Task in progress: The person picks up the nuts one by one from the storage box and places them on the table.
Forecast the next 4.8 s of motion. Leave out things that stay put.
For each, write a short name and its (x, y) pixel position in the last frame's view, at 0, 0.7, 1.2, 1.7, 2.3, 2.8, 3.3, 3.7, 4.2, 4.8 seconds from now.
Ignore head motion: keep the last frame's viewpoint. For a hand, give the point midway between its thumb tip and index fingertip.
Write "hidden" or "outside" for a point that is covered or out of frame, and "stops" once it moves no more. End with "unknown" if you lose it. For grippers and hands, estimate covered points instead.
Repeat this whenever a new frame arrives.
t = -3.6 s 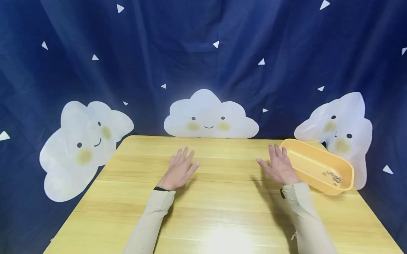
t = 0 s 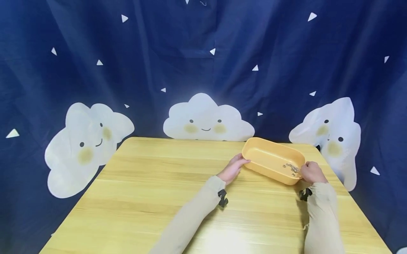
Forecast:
yellow plastic storage box: (273, 162) (257, 162) (250, 164) (249, 159) (247, 157) (248, 160) (249, 163) (249, 163) (249, 164) (252, 169)
left hand: (248, 157) (233, 164) (225, 170) (224, 169) (222, 170) (223, 171) (223, 172) (217, 157) (219, 158) (220, 164)

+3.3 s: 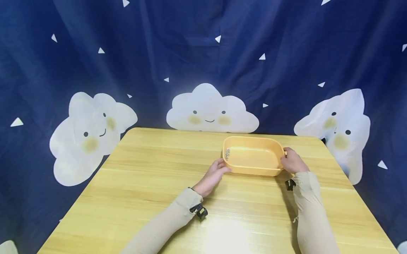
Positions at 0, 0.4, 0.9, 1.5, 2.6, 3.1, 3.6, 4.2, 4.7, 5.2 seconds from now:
left hand: (227, 164) (221, 149) (223, 151) (224, 157) (213, 152) (217, 147) (234, 158) (232, 162) (236, 165) (237, 165)

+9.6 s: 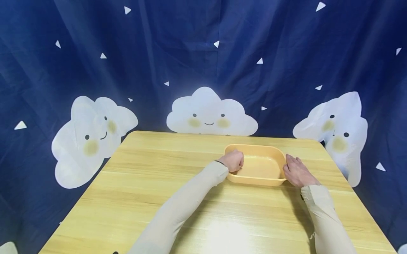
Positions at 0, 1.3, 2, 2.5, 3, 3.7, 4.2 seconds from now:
small metal nut: hidden hidden hidden hidden (227, 158) (215, 155) (207, 158)
left hand: (237, 168) (236, 166) (234, 168) (231, 163) (226, 159) (215, 156) (206, 158)

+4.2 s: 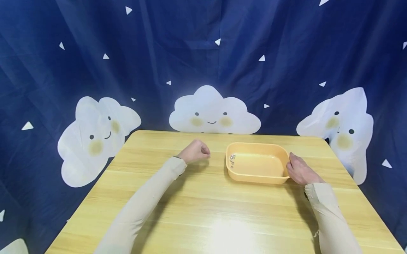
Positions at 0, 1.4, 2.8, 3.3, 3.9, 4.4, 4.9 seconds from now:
small metal nut: (209, 157) (202, 163) stops
left hand: (209, 157) (202, 164) (200, 153) (209, 145) (228, 150) (234, 158) (234, 159)

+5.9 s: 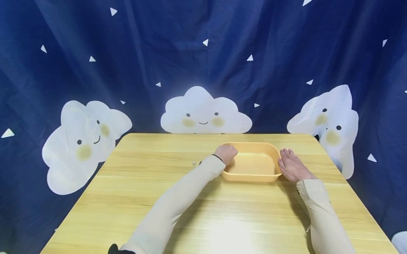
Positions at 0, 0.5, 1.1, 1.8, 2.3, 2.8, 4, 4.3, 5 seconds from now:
left hand: (229, 156) (230, 156) (233, 160) (234, 164) (234, 163) (234, 164) (234, 164) (235, 165) (233, 167)

